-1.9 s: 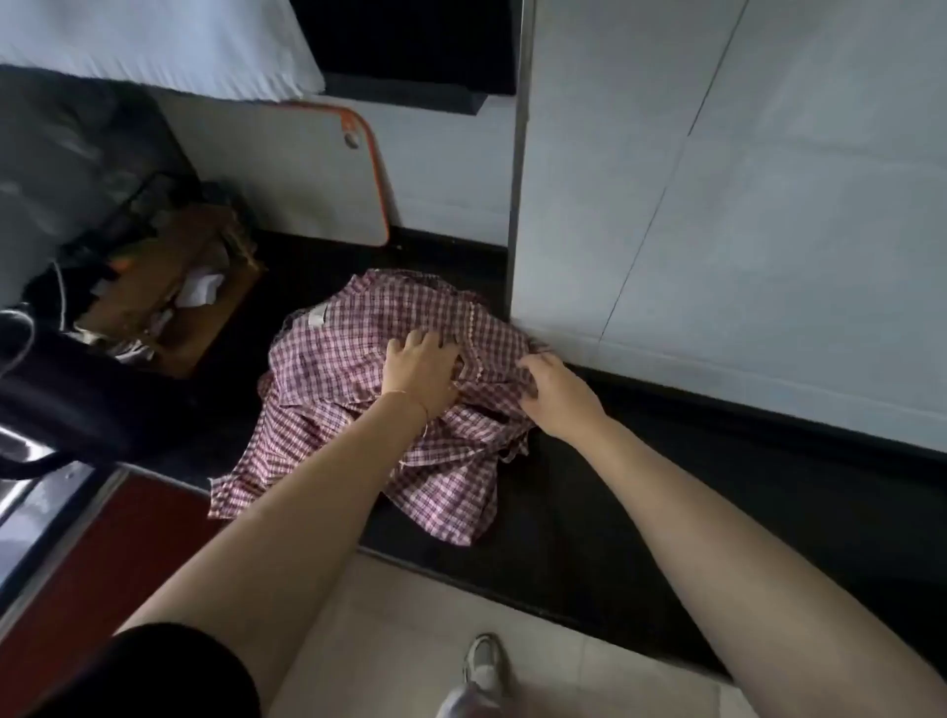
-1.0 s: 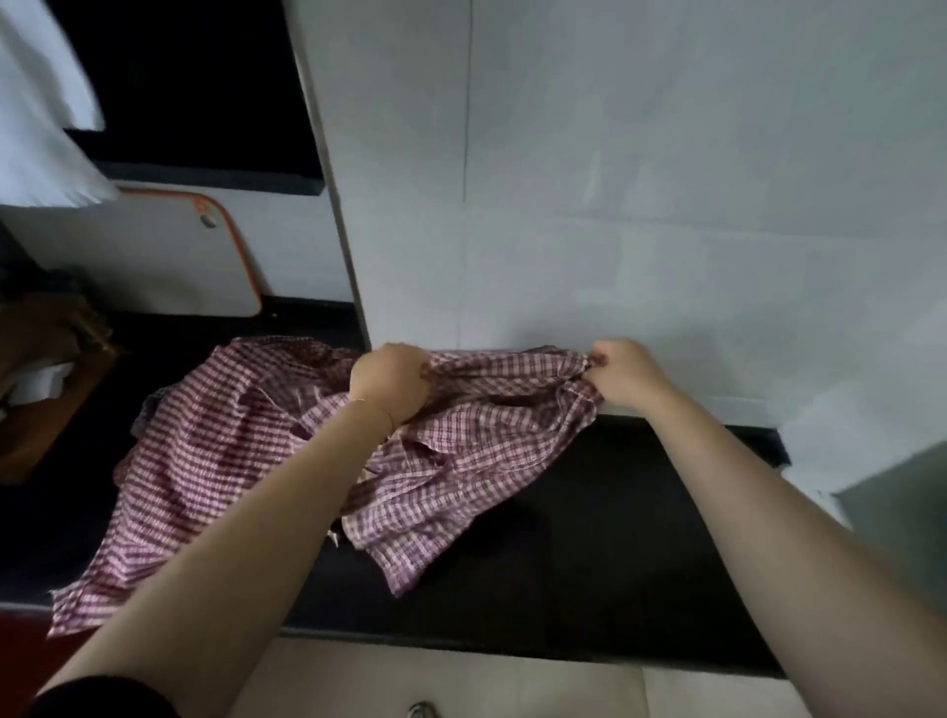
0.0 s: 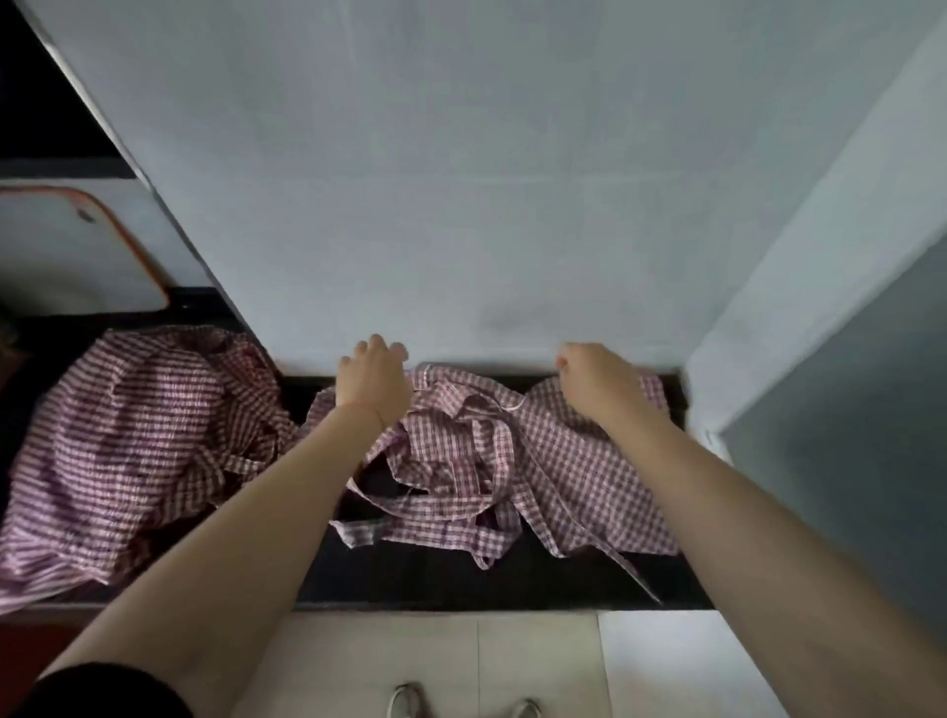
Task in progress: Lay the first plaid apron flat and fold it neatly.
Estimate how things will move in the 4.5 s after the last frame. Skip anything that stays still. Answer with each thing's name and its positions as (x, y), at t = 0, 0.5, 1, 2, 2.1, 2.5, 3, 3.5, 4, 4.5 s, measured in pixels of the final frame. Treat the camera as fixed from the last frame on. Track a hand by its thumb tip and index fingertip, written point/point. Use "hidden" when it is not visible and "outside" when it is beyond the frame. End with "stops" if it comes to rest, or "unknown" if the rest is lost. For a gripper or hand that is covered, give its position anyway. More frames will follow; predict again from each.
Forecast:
red and white plaid apron: (496, 459) (490, 478) (489, 487) (491, 401) (493, 385) (470, 272) (498, 317) (483, 444) (474, 497) (469, 495)
left hand: (399, 372)/(401, 353) (459, 505)/(437, 478) (450, 478)/(462, 431) (354, 259)/(363, 275) (346, 208)/(355, 214) outside outside (316, 224)/(328, 251) (428, 421)/(421, 382) (453, 519)/(420, 453)
right hand: (572, 365)/(565, 371) (555, 486)/(560, 490) (506, 520)/(541, 487) (674, 216)/(650, 191) (691, 152)/(668, 119) outside outside (640, 206)/(641, 212) (546, 426)/(559, 375) (512, 516)/(539, 451)

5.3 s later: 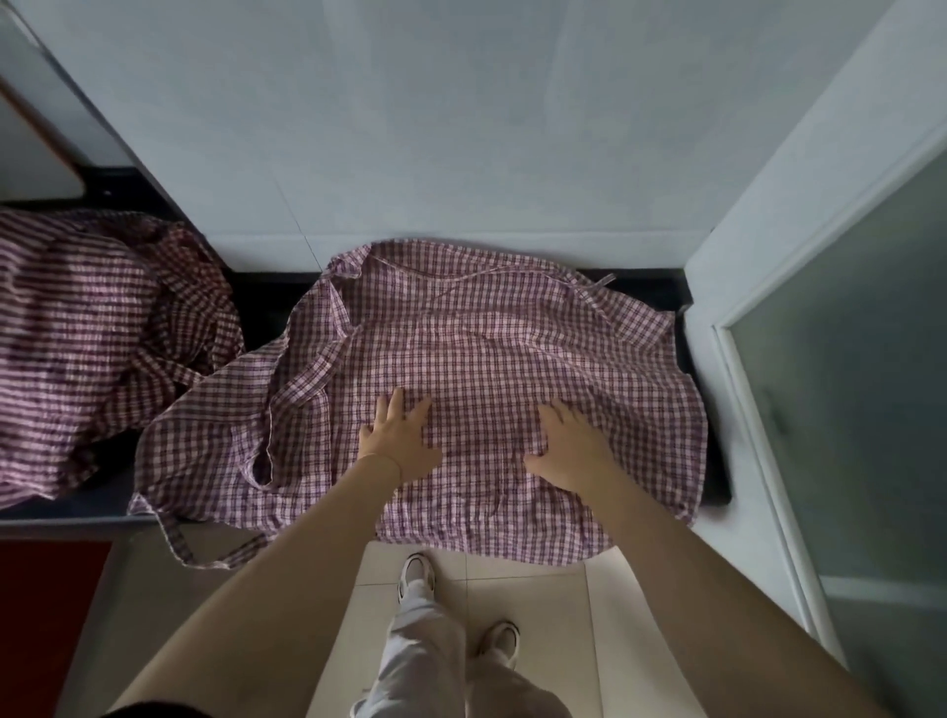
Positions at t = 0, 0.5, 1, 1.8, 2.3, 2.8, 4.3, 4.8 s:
red and white plaid apron: (466, 403) (469, 412) (465, 400) (478, 365) (468, 406) (475, 420) (428, 380) (417, 382)
left hand: (438, 451)/(424, 392) (423, 421)/(409, 389) (393, 254)/(405, 287) (355, 202)/(368, 197) (360, 339)/(369, 338) (412, 401)/(375, 367) (411, 277)/(411, 277) (483, 417)/(438, 348)
right hand: (524, 453)/(542, 399) (548, 422)/(555, 415) (583, 294)/(571, 310) (607, 189)/(621, 203) (671, 336)/(651, 325) (620, 385)/(670, 359) (622, 283)/(632, 290) (557, 379)/(569, 362)

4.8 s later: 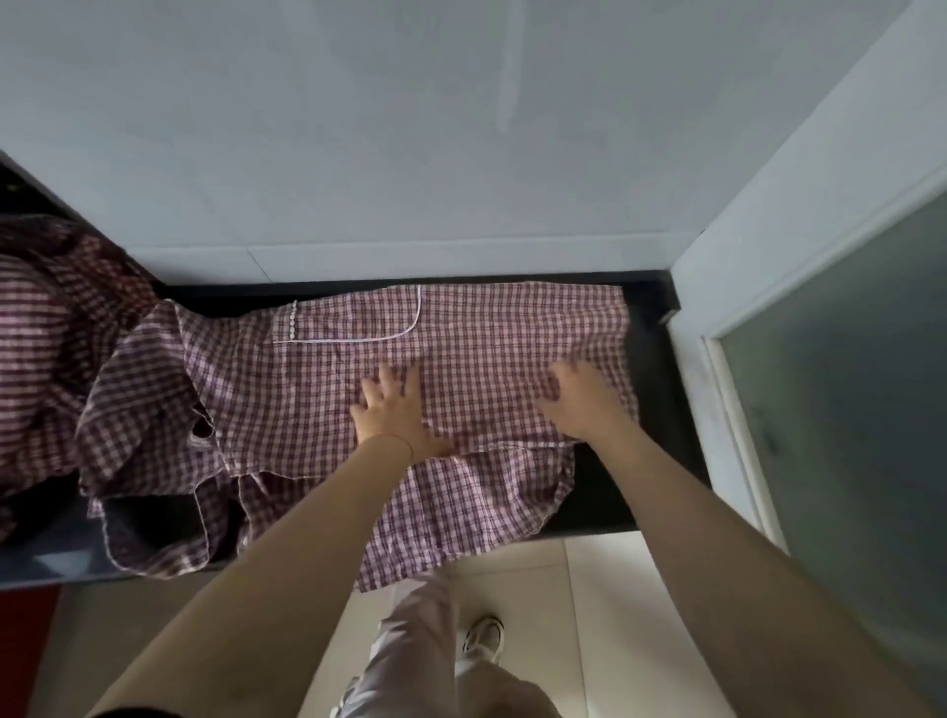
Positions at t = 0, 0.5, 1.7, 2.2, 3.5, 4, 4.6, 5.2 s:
red and white plaid apron: (385, 407) (381, 419) (406, 428) (443, 433) (441, 410) (453, 406) (454, 457) (413, 413)
left hand: (458, 444)/(407, 367) (520, 487)/(492, 422) (448, 462)/(429, 427) (434, 497)/(419, 446) (352, 423)/(356, 409) (301, 230)/(305, 242) (414, 513)/(386, 505) (397, 483)/(362, 427)
right hand: (538, 399)/(550, 379) (554, 469)/(566, 479) (640, 469)/(664, 454) (536, 445)/(557, 412) (576, 425)/(570, 402) (680, 227)/(677, 217) (604, 504)/(617, 495) (581, 470)/(601, 444)

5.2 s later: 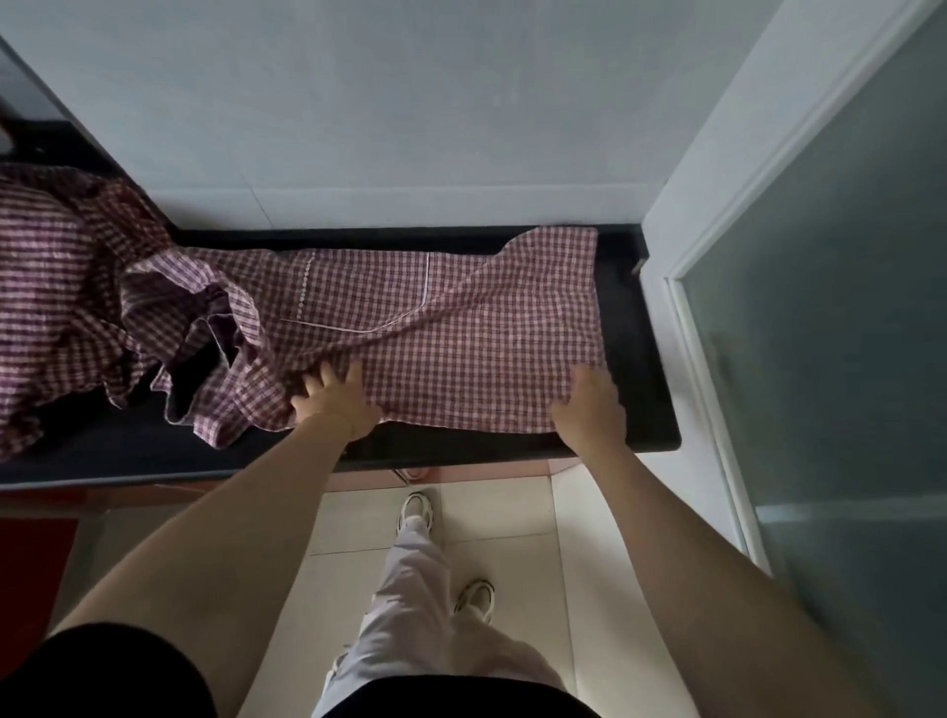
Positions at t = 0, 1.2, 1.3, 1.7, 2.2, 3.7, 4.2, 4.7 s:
red and white plaid apron: (400, 340) (423, 349) (423, 348) (423, 340) (418, 348) stops
left hand: (385, 405)/(355, 357) (353, 358)/(364, 363) (336, 258)/(348, 261) (383, 407)/(388, 416) (365, 363)/(370, 363) (445, 429)/(411, 370) (446, 366)/(427, 322) (434, 298)/(424, 259)
right hand: (552, 393)/(571, 371) (607, 335)/(601, 346) (630, 259)/(635, 258) (616, 383)/(614, 379) (606, 340)/(605, 337) (536, 399)/(556, 376) (480, 358)/(485, 323) (427, 326)/(426, 291)

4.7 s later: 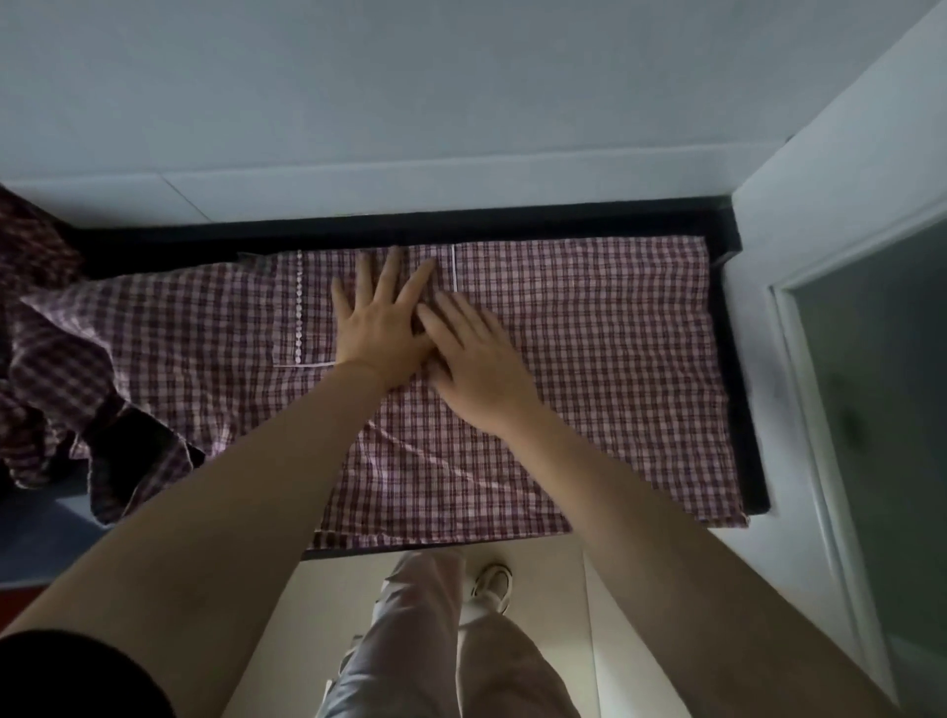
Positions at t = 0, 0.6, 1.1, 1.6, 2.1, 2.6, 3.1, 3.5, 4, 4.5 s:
red and white plaid apron: (414, 388) (414, 388) (414, 388) (434, 400) (410, 414) (388, 417) (360, 440) (380, 419) (379, 412) (306, 431)
left hand: (442, 313)/(426, 257) (450, 312)/(423, 255) (421, 378)/(404, 329) (265, 490)/(242, 478) (226, 501)/(230, 470) (158, 473)/(151, 446) outside (85, 427)/(24, 406) (48, 390)/(47, 392) outside
right hand: (433, 357)/(431, 305) (609, 319)/(633, 281) (600, 364)/(636, 316) (483, 425)/(489, 375) (230, 489)/(285, 470) (316, 377)/(322, 399) (355, 361)/(354, 382) (290, 361)/(297, 345) (276, 391)/(287, 355) (93, 353)/(89, 299)

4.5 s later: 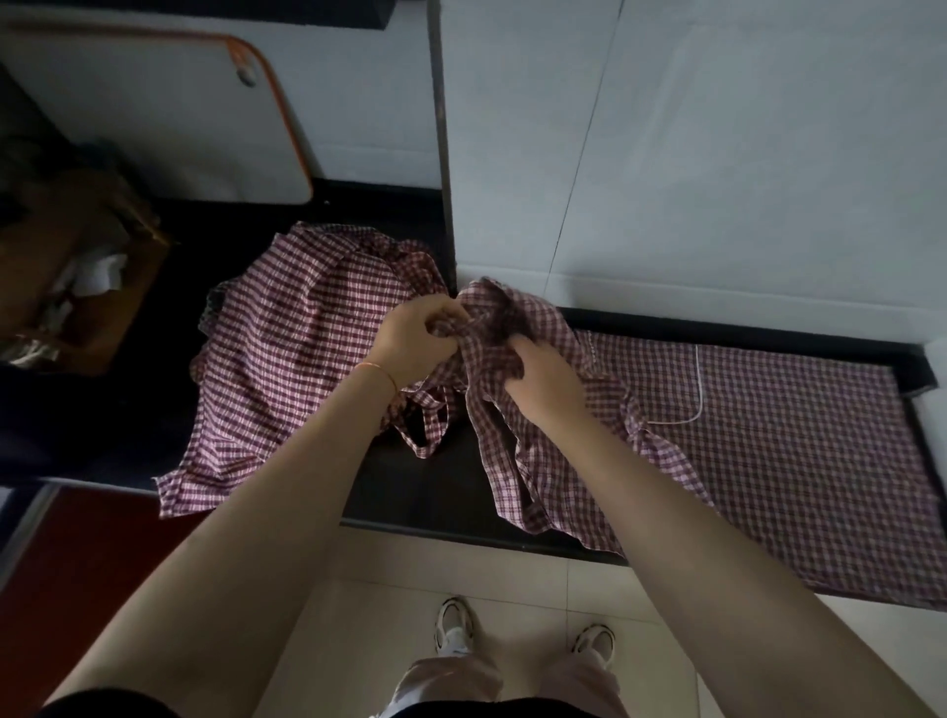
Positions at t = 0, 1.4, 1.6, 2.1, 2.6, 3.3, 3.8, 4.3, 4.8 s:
red and white plaid apron: (666, 444) (664, 448) (659, 448) (660, 446) (652, 445) (645, 446) (633, 441) (635, 444) (649, 448)
left hand: (455, 341)/(468, 321) (484, 407)/(475, 355) (478, 402)/(467, 394) (421, 400)/(415, 401) (467, 372)/(477, 369) (429, 392)/(398, 379) (525, 476)/(511, 492) (531, 517)/(513, 518) (612, 542)/(596, 508)
right hand: (505, 371)/(505, 339) (580, 441)/(588, 404) (601, 434)/(601, 431) (558, 449)/(580, 475) (603, 461)/(598, 469) (581, 464)/(577, 469) (601, 527)/(605, 526) (659, 537)/(654, 528) (735, 553)/(736, 521)

